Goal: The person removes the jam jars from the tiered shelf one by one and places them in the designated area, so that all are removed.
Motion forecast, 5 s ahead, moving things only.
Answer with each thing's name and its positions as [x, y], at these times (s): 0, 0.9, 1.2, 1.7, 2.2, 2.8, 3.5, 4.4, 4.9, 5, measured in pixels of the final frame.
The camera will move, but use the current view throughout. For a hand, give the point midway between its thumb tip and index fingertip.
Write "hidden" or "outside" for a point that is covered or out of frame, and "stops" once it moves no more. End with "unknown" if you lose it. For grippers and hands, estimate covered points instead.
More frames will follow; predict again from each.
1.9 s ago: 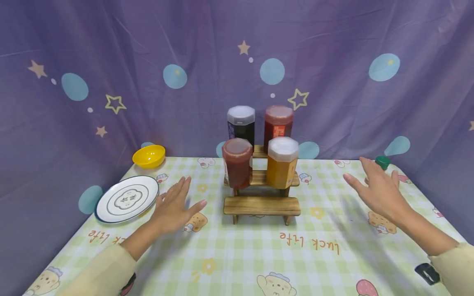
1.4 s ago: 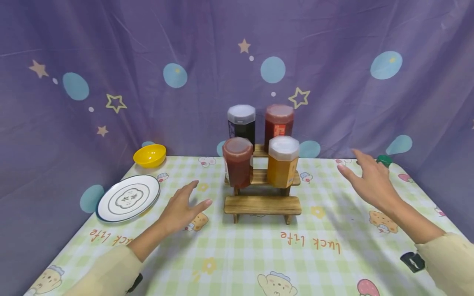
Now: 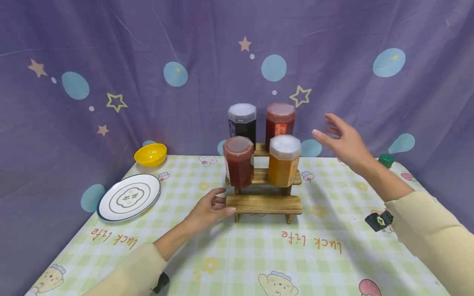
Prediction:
red jam jar with orange label: [280, 123] [280, 123] [280, 124] [280, 123] [289, 120] [318, 123] [338, 146] [330, 176] [327, 184] [327, 183]
right hand: [314, 122] [274, 111] [271, 114] [272, 113] [282, 108] [311, 109] [331, 132] [325, 163] [323, 170] [323, 170]

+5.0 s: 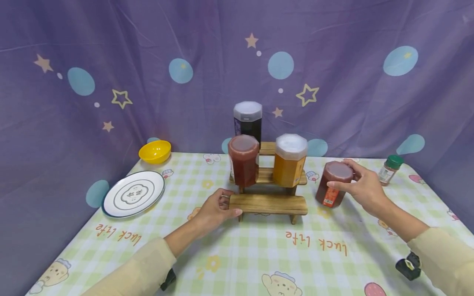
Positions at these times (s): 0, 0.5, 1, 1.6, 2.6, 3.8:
right hand: [330, 170] [332, 172] [331, 172] [325, 134] [270, 101] [237, 111]

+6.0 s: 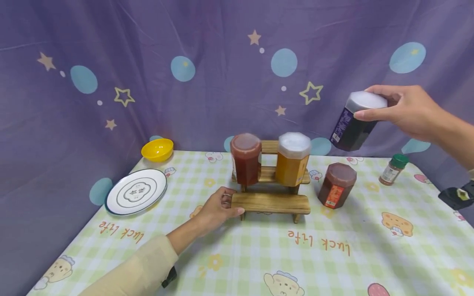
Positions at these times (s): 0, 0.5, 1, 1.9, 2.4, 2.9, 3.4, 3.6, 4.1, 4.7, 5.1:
dark purple jam jar: [358, 121] [385, 135] [396, 156] [386, 185] [382, 189] stops
right hand: [354, 104] [382, 117] [394, 139] [382, 169] [378, 174] [378, 175] [367, 160] [354, 157] [324, 152] [293, 145] [287, 147]

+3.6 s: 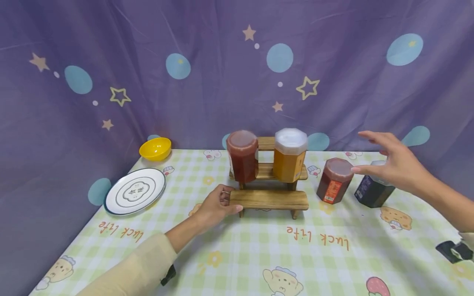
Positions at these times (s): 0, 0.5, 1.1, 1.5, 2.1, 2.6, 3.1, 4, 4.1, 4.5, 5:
yellow jam jar: [290, 155] [290, 155] [290, 155] [290, 155] [290, 156] [304, 160] [327, 165] [352, 191] [352, 194] [351, 202] [350, 208]
right hand: [351, 152] [320, 148] [289, 142] [283, 143] [281, 145] [299, 147] [324, 154] [356, 177] [356, 181] [354, 189] [351, 195]

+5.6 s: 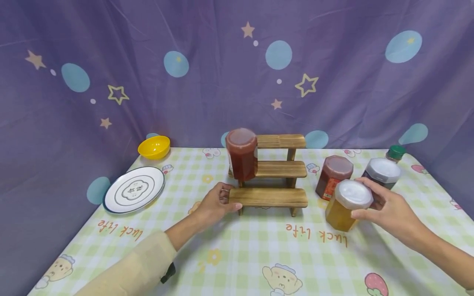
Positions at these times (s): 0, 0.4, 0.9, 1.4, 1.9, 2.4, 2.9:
yellow jam jar: [348, 206] [339, 212] stops
right hand: [349, 194] [342, 177] [307, 166] [273, 150] [248, 138] [232, 142] [231, 145]

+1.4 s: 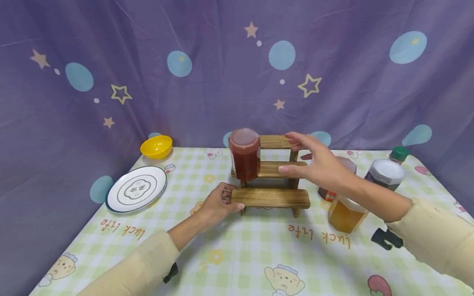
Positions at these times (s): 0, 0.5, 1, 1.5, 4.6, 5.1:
red jam jar with white label: [245, 154] [245, 154] [244, 154] [244, 154] hidden [412, 216]
right hand: [277, 150] [251, 138] [235, 143] [234, 145] unknown

